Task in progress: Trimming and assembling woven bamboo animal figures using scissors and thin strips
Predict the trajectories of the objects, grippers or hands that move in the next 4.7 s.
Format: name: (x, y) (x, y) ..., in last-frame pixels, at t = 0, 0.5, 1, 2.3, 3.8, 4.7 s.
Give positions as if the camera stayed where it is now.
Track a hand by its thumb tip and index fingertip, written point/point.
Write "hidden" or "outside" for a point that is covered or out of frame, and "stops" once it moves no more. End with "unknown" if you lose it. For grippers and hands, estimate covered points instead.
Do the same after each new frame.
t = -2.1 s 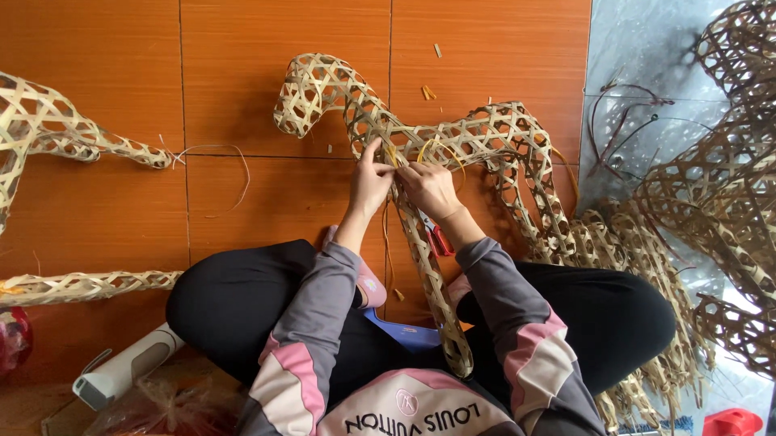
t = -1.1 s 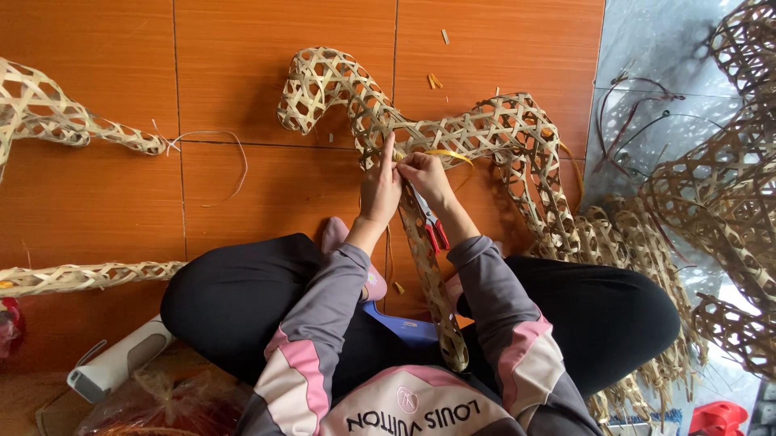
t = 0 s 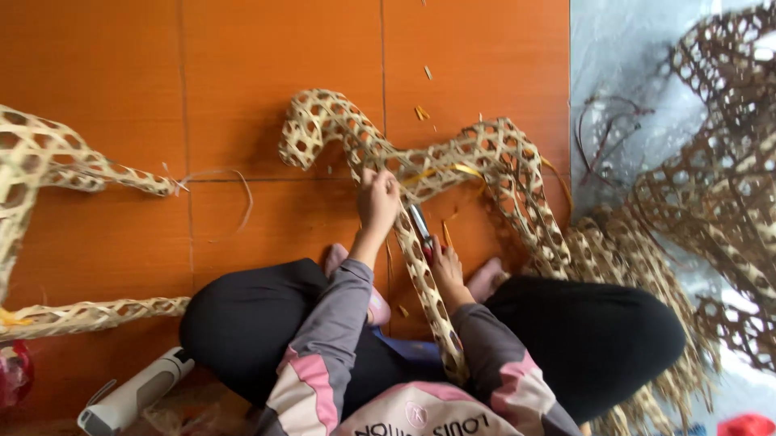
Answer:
small woven bamboo horse: (424, 163) (421, 167) (423, 170) (419, 167) (486, 45) (478, 75)
red-handled scissors: (426, 239) (475, 251) (435, 222) (436, 266) stops
thin yellow binding strip: (436, 171) (440, 165) (427, 157) (422, 215) (471, 117) (461, 129)
left hand: (395, 186)/(393, 180) (413, 177)/(406, 185) (410, 166)/(409, 172) (415, 196)/(414, 198) (425, 117)/(387, 59) (441, 107)/(443, 79)
right hand: (427, 252)/(433, 233) (472, 262)/(476, 258) (433, 238)/(436, 223) (432, 230)/(426, 241) (473, 132)/(501, 96) (461, 131)/(456, 125)

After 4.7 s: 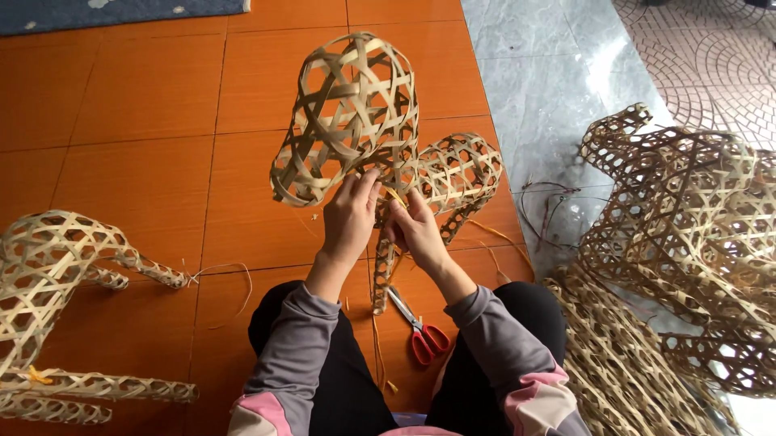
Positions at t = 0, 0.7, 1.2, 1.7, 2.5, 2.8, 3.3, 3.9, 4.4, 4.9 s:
small woven bamboo horse: (406, 167) (394, 176) (399, 171) (409, 161) (386, 170) (396, 164) (405, 158) (400, 163) (401, 166) (413, 158)
thin yellow binding strip: (396, 197) (395, 208) (394, 193) (406, 202) (398, 195) (411, 179) (398, 177) (394, 183) hidden hidden
left hand: (381, 185)/(380, 169) (384, 188)/(392, 185) (385, 180)/(394, 177) (395, 186)/(405, 182) (368, 171)/(375, 164) (373, 175)/(379, 168) (391, 180)/(403, 176) (380, 173)/(392, 165) (374, 177)/(379, 177) (381, 181)/(387, 182)
right hand: (396, 198)/(393, 196) (392, 209)/(384, 215) (407, 203)/(403, 195) (396, 203)/(387, 181) (427, 197)/(422, 182) (441, 185)/(439, 184) (406, 180)/(405, 180) (406, 187)/(395, 176) (407, 186)/(397, 175) (412, 187)/(402, 182)

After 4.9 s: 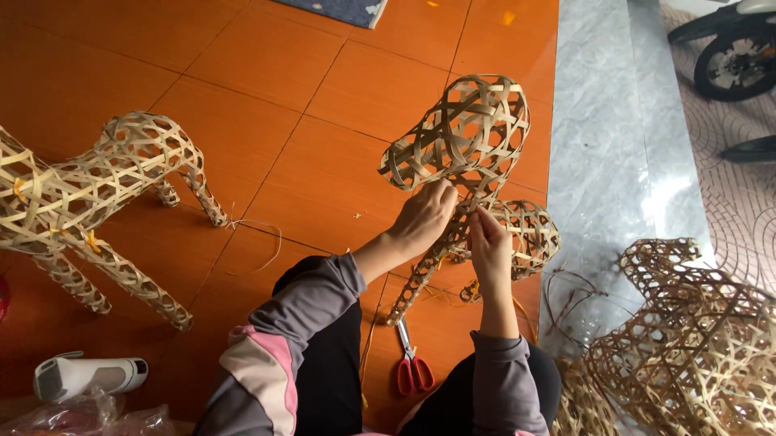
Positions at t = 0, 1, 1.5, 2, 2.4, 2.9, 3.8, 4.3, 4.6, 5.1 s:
small woven bamboo horse: (483, 194) (476, 177) (468, 176) (473, 178) (473, 180) (473, 180) (476, 181) (484, 187) stops
thin yellow binding strip: hidden (468, 213) (467, 194) (430, 217) (435, 222) (433, 245) (423, 241) (435, 242) (450, 247) (464, 220)
left hand: (450, 200)/(453, 203) (469, 202)/(470, 205) (458, 205)/(461, 205) (468, 207)/(468, 205) (465, 210)/(462, 207) (469, 206)/(468, 211) (470, 208)/(471, 217) (478, 206)/(493, 204) (472, 200)/(490, 189) (460, 203)/(468, 207)
right hand: (474, 216)/(466, 208) (465, 228)/(481, 199) (455, 223)/(445, 192) (475, 204)/(466, 195) (459, 214)/(462, 216) (471, 208)/(465, 194) (480, 200)/(477, 201) (477, 217)/(479, 215) (482, 213)/(485, 213) (466, 214)/(467, 216)

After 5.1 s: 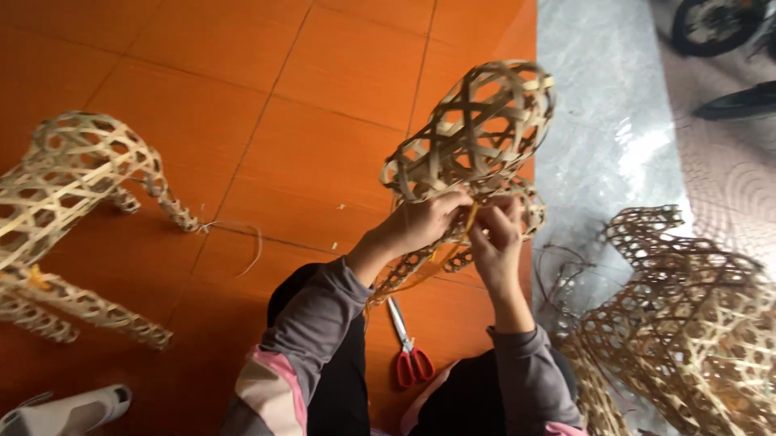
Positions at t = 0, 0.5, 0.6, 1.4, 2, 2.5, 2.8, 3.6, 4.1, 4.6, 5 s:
small woven bamboo horse: (487, 184) (489, 179) (490, 176) (490, 181) (488, 184) (484, 182) (472, 181) (466, 175) (453, 170) (441, 174) (438, 183)
red-handled scissors: (407, 346) (407, 346) (407, 346) (407, 346) (407, 346) (407, 346) (407, 346) (407, 346) (406, 339) (407, 324) (437, 287)
thin yellow binding strip: (468, 223) (553, 258) (550, 268) (471, 200) (466, 231) (467, 235) (479, 210) (454, 180) (444, 172) (427, 173) (431, 175)
left hand: (462, 204)/(473, 209) (478, 213)/(480, 214) (480, 214)/(482, 215) (464, 202)/(485, 192) (468, 197)/(470, 200) (470, 196)/(471, 202) (451, 200)/(457, 201) (448, 189)/(444, 193) (438, 180)/(431, 183) (427, 170)/(419, 173) (418, 172)/(415, 174)
right hand: (469, 215)/(471, 218) (503, 218)/(484, 195) (485, 215)/(482, 188) (475, 206)/(474, 204) (480, 205)/(471, 205) (480, 204)/(474, 198) (492, 192)/(501, 185) (406, 320)/(412, 311) (411, 357)/(418, 329) (397, 346)/(400, 332) (426, 293)/(426, 283)

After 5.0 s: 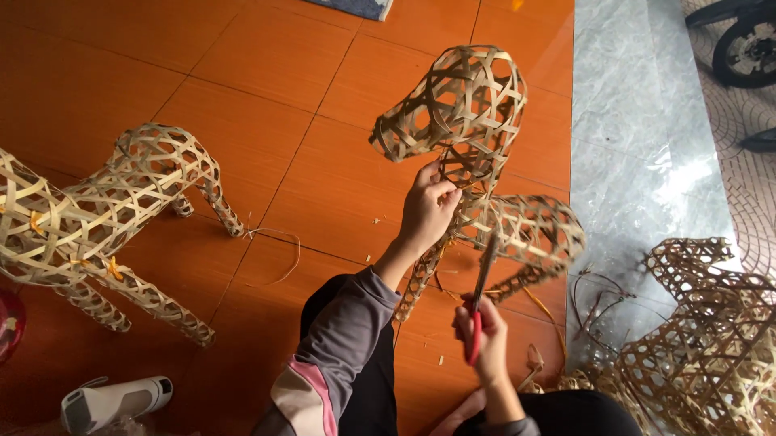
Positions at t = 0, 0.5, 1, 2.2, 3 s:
small woven bamboo horse: (479, 203) (481, 233) (495, 237) (460, 221) (436, 232)
red-handled scissors: (475, 305) (512, 299) (503, 256) (449, 365) (449, 365)
thin yellow binding strip: (472, 196) (475, 199) (475, 207) (449, 181) hidden
left hand: (460, 193)/(456, 194) (466, 204)/(463, 208) (472, 217)/(470, 224) (445, 191)/(438, 197) (491, 239)/(493, 247)
right hand: (460, 312)/(461, 302) (504, 310)/(485, 319) (510, 256)/(474, 271) (412, 348)/(414, 323) (434, 314)/(454, 284)

